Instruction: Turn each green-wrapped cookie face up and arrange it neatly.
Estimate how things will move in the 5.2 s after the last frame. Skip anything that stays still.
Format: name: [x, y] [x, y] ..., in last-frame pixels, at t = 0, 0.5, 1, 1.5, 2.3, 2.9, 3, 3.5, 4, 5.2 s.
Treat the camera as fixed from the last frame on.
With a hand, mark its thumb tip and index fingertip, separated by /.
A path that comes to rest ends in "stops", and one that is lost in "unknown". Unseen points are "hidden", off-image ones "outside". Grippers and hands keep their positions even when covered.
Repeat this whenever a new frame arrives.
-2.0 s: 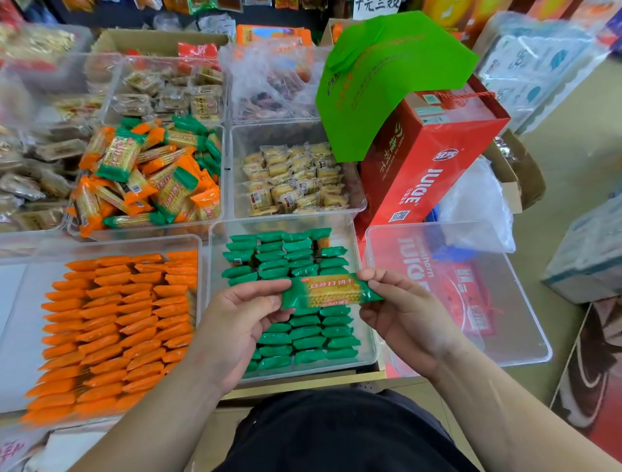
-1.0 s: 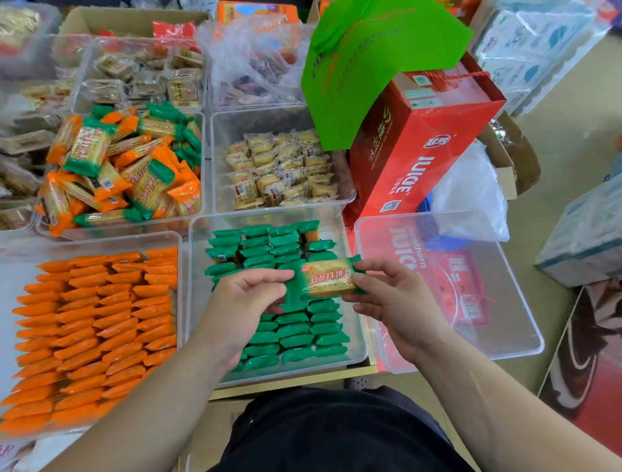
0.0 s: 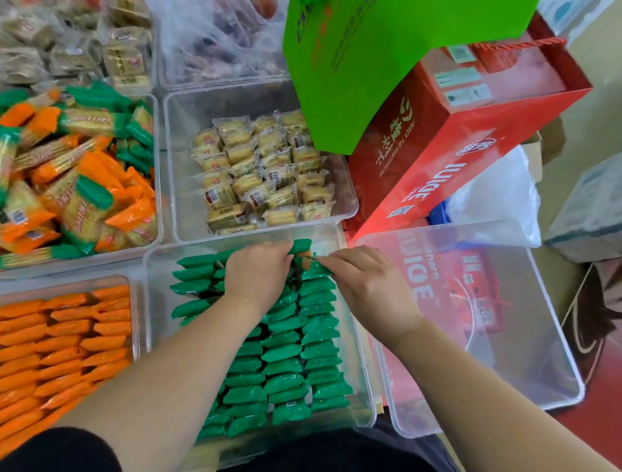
green-wrapped cookie packet: [299, 247] [294, 240] [247, 274] [273, 336] [260, 442] [262, 448] [273, 425] [290, 431] [319, 327] [306, 241]
left hand: [291, 250]/[288, 246] [278, 236]/[279, 238] [220, 287]/[218, 288] [222, 346]/[223, 334] outside/[201, 430] outside outside/[205, 444] [215, 460]/[212, 464] [268, 358]/[279, 335] [302, 297]/[292, 255]
right hand: [340, 272]/[325, 256] [345, 272]/[321, 259] [324, 286]/[303, 250] [315, 336]/[314, 333] [307, 454]/[320, 449] outside/[314, 430] [331, 447]/[324, 437] [344, 449]/[370, 450] [362, 312]/[350, 311] [326, 245]/[318, 246]

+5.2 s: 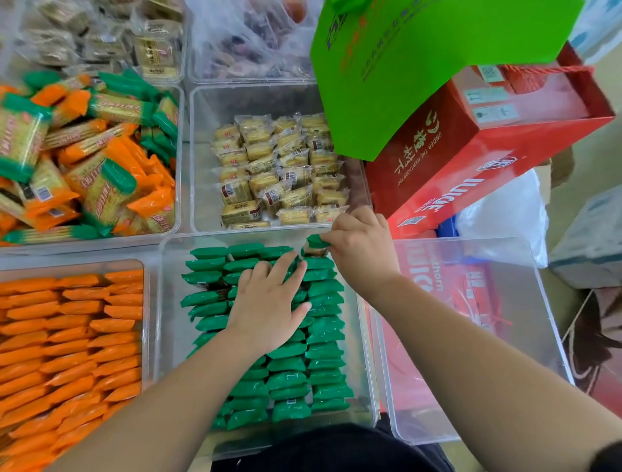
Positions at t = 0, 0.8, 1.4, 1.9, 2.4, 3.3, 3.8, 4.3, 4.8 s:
green-wrapped cookie packet: [291, 412] [291, 412] [291, 412] [288, 411] [269, 439] outside outside outside outside
left hand: [311, 298]/[304, 255] [307, 298]/[299, 257] [242, 411]/[234, 363] [243, 407]/[236, 359] [238, 446]/[236, 411] outside outside outside outside
right hand: [338, 248]/[331, 248] [333, 267]/[321, 250] [297, 416]/[293, 395] [297, 394]/[300, 395] [311, 419]/[313, 440] [444, 465]/outside outside outside outside

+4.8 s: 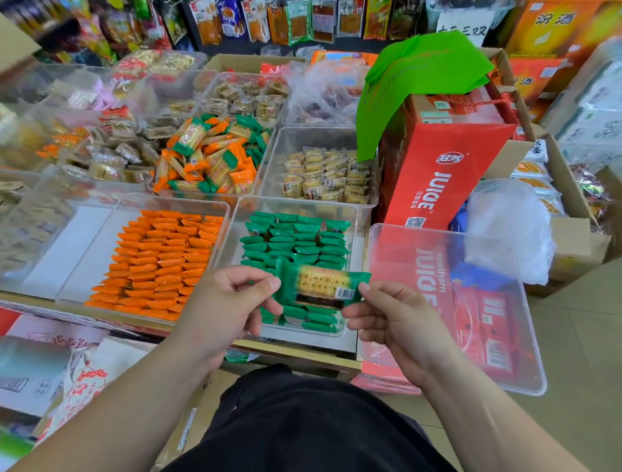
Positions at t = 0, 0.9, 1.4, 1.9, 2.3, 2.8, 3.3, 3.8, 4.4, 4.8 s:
green-wrapped cookie packet: [322, 285] [287, 311] [280, 319] [285, 320] stops
green-wrapped cookie packet: [289, 309] [289, 309] [289, 309] [289, 309] [288, 307] [294, 291] [265, 255] [239, 248] [241, 257] [235, 270]
left hand: [272, 281]/[280, 279] [245, 317]/[239, 321] [257, 311]/[273, 299] [265, 317]/[277, 314] [269, 333]/[276, 321] [272, 327]/[277, 321] [235, 256]/[238, 251] [205, 248]/[207, 253] [209, 259]/[213, 239] [210, 253]/[208, 262]
right hand: [359, 287]/[352, 294] [296, 314]/[293, 306] [294, 312]/[283, 316] [294, 307]/[299, 303] [300, 306]/[301, 307] [312, 298]/[316, 297] [280, 267]/[297, 272] [261, 264]/[280, 272] [267, 274]/[274, 264] [265, 268]/[281, 292]

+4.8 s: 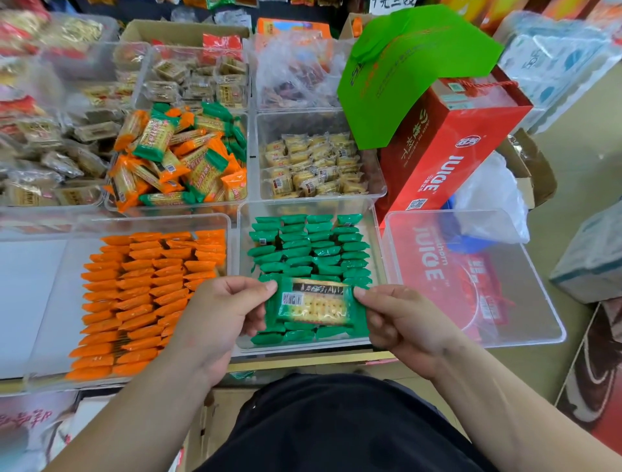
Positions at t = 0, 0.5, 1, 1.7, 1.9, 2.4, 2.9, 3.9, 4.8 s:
green-wrapped cookie packet: [316, 303] [328, 277] [359, 293] [333, 317] [330, 316] [326, 322] stops
green-wrapped cookie packet: [324, 308] [324, 308] [324, 308] [327, 305] [313, 289] [279, 299] [304, 301] [337, 294] [333, 282]
left hand: [272, 288]/[275, 300] [282, 282]/[292, 275] [317, 310]/[316, 295] [319, 299]/[315, 302] [301, 278]/[300, 284] [262, 296]/[264, 300] [272, 297]/[274, 297] [305, 310]/[306, 304] [284, 304]/[295, 284]
right hand: [353, 294]/[378, 317] [369, 268]/[359, 275] [376, 294]/[374, 281] [347, 330]/[339, 323] [340, 324]/[337, 324] [346, 320]/[341, 329] [345, 303]/[338, 305] [362, 296]/[369, 292] [385, 295]/[369, 270]

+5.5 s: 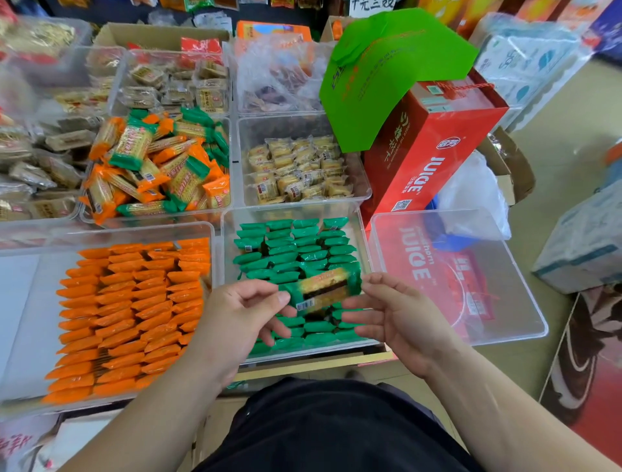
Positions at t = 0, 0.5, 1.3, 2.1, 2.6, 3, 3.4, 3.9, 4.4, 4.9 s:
green-wrapped cookie packet: [323, 289] [348, 292] [317, 311] [312, 317] [311, 316] hidden hidden hidden hidden hidden
green-wrapped cookie packet: [314, 304] [314, 304] [310, 292] [266, 305] [271, 309] [300, 300] [338, 291] [383, 295] [394, 316] [379, 314]
left hand: [283, 298]/[287, 291] [301, 298]/[305, 283] [300, 284]/[298, 283] [244, 305]/[245, 307] [249, 308]/[249, 309] [261, 302]/[264, 301] [313, 301]/[300, 300] [341, 313]/[334, 285] [346, 328]/[351, 328] [334, 317]/[336, 319]
right hand: [360, 285]/[354, 286] [360, 283]/[368, 261] [328, 328]/[317, 313] [322, 318]/[313, 316] [322, 326]/[322, 329] [330, 305]/[325, 293] [369, 291]/[360, 294] [420, 288]/[423, 276] [431, 297]/[435, 308] [407, 294]/[411, 304]

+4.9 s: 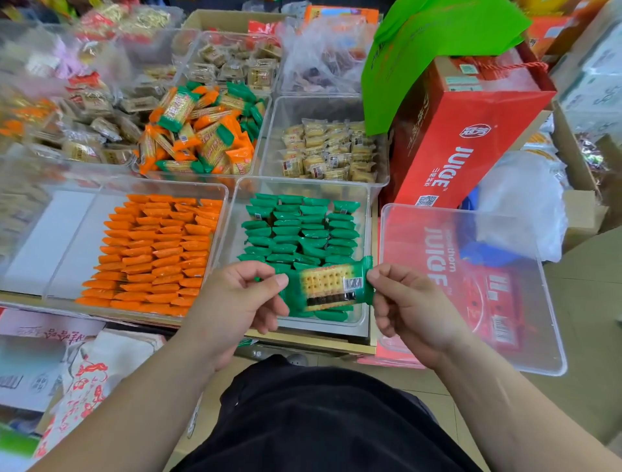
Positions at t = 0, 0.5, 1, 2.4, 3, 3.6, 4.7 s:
green-wrapped cookie packet: [328, 287] [329, 255] [308, 277] [306, 280] hidden hidden hidden
green-wrapped cookie packet: [305, 268] [305, 268] [305, 268] [272, 265] [331, 284] [360, 284] [418, 299]
left hand: [282, 279]/[283, 280] [284, 274]/[293, 253] [283, 267]/[286, 257] [249, 267]/[252, 265] [290, 292]/[294, 273] [317, 284]/[322, 278] [387, 311]/[379, 281]
right hand: [368, 277]/[367, 287] [355, 260]/[365, 239] [316, 284]/[309, 270] [314, 283]/[310, 274] [369, 287]/[371, 289] [400, 289]/[405, 287] [422, 290]/[419, 284]

